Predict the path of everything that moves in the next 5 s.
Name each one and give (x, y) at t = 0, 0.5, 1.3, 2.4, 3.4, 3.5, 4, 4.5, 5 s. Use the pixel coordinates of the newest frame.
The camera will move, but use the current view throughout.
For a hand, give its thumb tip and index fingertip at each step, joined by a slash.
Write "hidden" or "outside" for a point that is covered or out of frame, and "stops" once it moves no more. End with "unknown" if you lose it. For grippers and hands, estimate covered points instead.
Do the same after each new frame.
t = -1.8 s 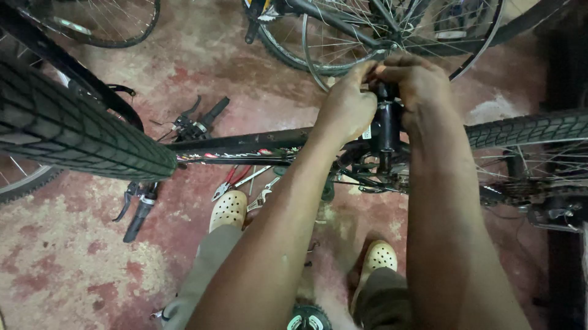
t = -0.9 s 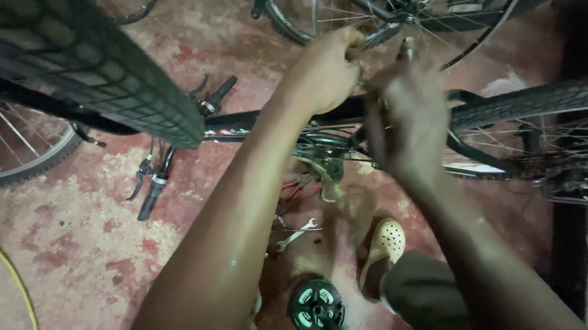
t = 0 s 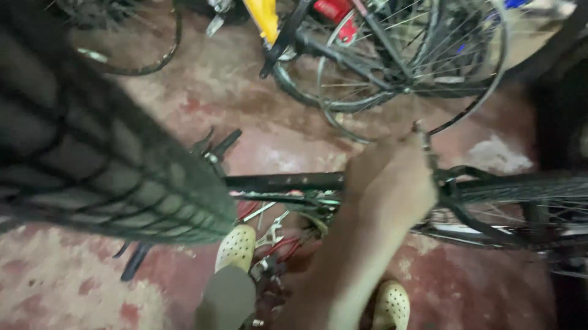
silver offset ring wrench: hidden (349, 280) (561, 133) (523, 130) (482, 126) (480, 128) (518, 91) (555, 117) (471, 133)
black bicycle crank arm: hidden (409, 160) hidden (400, 143) (355, 139) (361, 134) (514, 114) (495, 111) (360, 137)
small metal socket bit: (418, 128) (418, 128) hidden (427, 131) (405, 134) (405, 131) stops
left hand: (409, 176)/(413, 151) (423, 173)/(396, 168) (473, 155)/(480, 133) (409, 158)/(407, 139) (339, 130)/(317, 123) (339, 114)/(323, 112) (543, 99)/(541, 19) (529, 85)/(507, 24) (344, 126)/(329, 123)
right hand: (385, 208)/(385, 195) (377, 286)/(362, 278) outside/(558, 137) (534, 118)/(506, 117) (452, 118)/(458, 117) (450, 118)/(453, 121) (460, 96)/(471, 86) (515, 97)/(518, 102) (456, 115)/(447, 117)

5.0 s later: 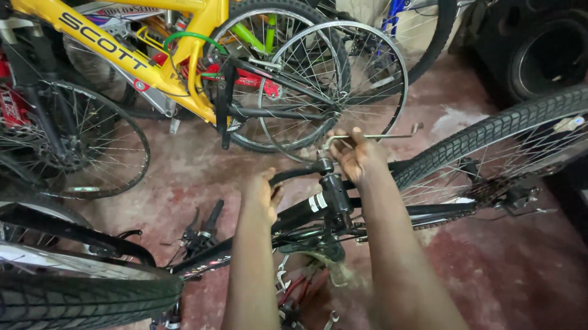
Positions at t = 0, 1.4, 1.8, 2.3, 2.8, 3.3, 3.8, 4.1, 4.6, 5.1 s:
silver offset ring wrench: (372, 137) (367, 106) (352, 96) (267, 112) (254, 149) (287, 172) hidden hidden hidden hidden
black bicycle crank arm: (294, 173) (303, 141) (297, 147) (298, 142) (303, 141) (291, 151) (285, 164) (282, 164) stops
left hand: (275, 171)/(266, 172) (310, 124)/(284, 101) (288, 134)/(266, 111) (300, 144)/(258, 108) (300, 153)/(285, 120) (325, 165)/(312, 165) (313, 150)/(311, 160) (315, 153)/(309, 156) (317, 154)/(310, 155) (316, 153)/(315, 148)
right hand: (355, 128)/(348, 132) (335, 120)/(338, 120) (322, 123)/(322, 119) (298, 147)/(290, 134) (297, 142)/(305, 157) (324, 123)/(314, 130) (346, 117)/(334, 129) (345, 119)/(335, 140) (314, 147)/(308, 146) (335, 138)/(330, 144)

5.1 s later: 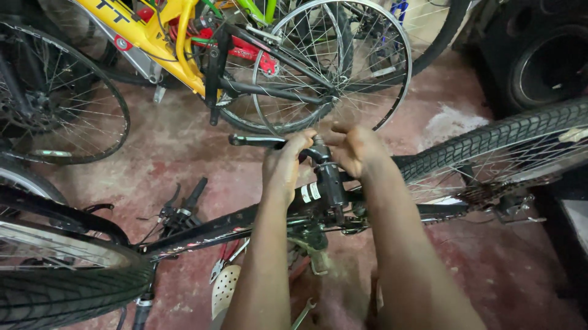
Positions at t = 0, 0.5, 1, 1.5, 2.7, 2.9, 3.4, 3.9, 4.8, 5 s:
silver offset ring wrench: hidden (367, 116) (250, 103) (246, 131) (252, 123) (252, 129) (265, 149) (287, 149) (278, 153) hidden
left hand: (314, 139)/(313, 133) (310, 136)/(308, 136) (306, 135)/(298, 137) (297, 127)/(279, 125) (296, 132)/(277, 113) (296, 132)/(276, 115) (290, 127)/(280, 151) (308, 136)/(288, 155) (319, 133)/(300, 146) (318, 135)/(296, 149)
right hand: (334, 124)/(328, 130) (368, 123)/(365, 123) (274, 129)/(262, 98) (271, 118)/(270, 136) (337, 104)/(319, 99) (339, 106)/(324, 97) (337, 108)/(316, 116) (338, 109)/(324, 112) (308, 130)/(292, 127) (309, 130)/(293, 126)

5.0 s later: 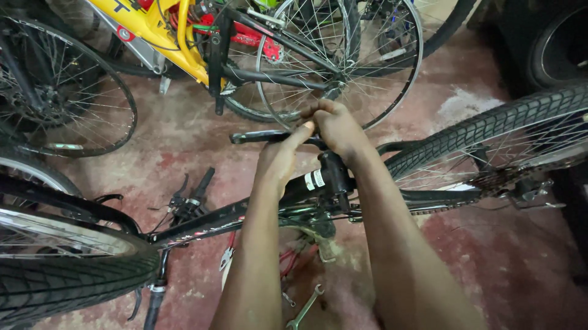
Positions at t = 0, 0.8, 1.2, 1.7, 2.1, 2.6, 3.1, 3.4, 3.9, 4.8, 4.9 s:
silver offset ring wrench: hidden hidden hidden hidden (360, 114) (340, 53) (356, 44) (355, 45) (335, 50) (385, 103) (380, 104)
left hand: (322, 121)/(300, 136) (287, 130)/(302, 132) (289, 133)/(310, 128) (288, 130)/(310, 122) (286, 126)/(307, 113) (291, 118)/(304, 117) (303, 121)/(300, 126) (299, 121)/(298, 134) (304, 123)/(302, 131) (296, 126)/(288, 136) (296, 127)/(287, 138)
right hand: (313, 117)/(297, 113) (311, 101)/(300, 120) (327, 96)/(309, 123) (341, 103)/(334, 126) (374, 107)/(367, 104) (312, 80)/(319, 63) (335, 69)/(335, 70) (337, 64)/(337, 59) (313, 93)/(311, 89) (364, 99)/(358, 103) (362, 98)/(359, 101)

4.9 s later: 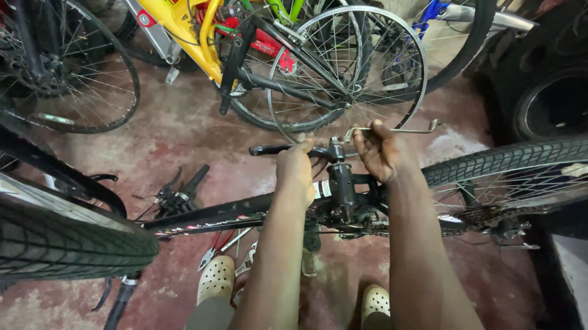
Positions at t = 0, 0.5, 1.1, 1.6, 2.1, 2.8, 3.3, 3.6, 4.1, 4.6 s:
silver offset ring wrench: (390, 130) (380, 131) (378, 127) (386, 125) (397, 101) (388, 83) (394, 91) (394, 90) (396, 89) (401, 107)
black bicycle crank arm: (293, 151) (294, 148) (294, 143) stops
left hand: (311, 138)/(298, 147) (319, 138)/(303, 143) (326, 135)/(309, 132) (318, 129)/(302, 130) (318, 126)/(301, 129) (320, 128)/(302, 130) (323, 132)/(325, 131) (328, 133)/(314, 135) (327, 132)/(314, 133) (324, 137)/(313, 138)
right hand: (373, 122)/(370, 125) (362, 122)/(357, 125) (360, 121)/(353, 128) (371, 115)/(376, 112) (360, 111)/(377, 101) (349, 106)/(362, 95) (367, 101)/(365, 100) (370, 99)/(361, 99) (358, 103)/(358, 101) (380, 108)/(374, 108)

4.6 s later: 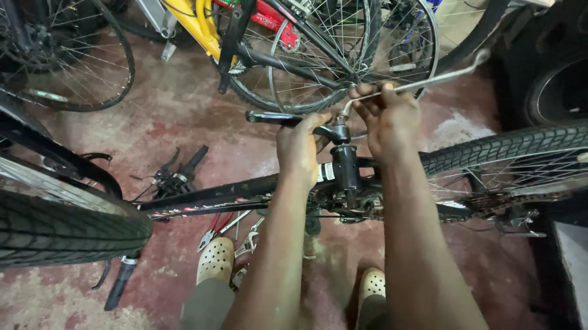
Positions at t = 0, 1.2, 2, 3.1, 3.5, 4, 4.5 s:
silver offset ring wrench: (413, 84) (400, 96) (397, 99) (502, 115) (533, 120) (475, 146) (361, 166)
black bicycle crank arm: (297, 121) (294, 121) (293, 124) (339, 153) (340, 158) (343, 142) (343, 142)
left hand: (329, 116)/(316, 117) (333, 110)/(318, 114) (327, 115)/(307, 117) (366, 161)/(349, 148) (372, 170)/(347, 147) (424, 211)/(407, 179) (372, 176)/(366, 190)
right hand: (390, 85)/(383, 86) (374, 96)/(372, 97) (376, 95)/(371, 97) (497, 110)/(462, 137) (541, 110)/(494, 134) (503, 123)/(450, 142) (417, 172)/(369, 171)

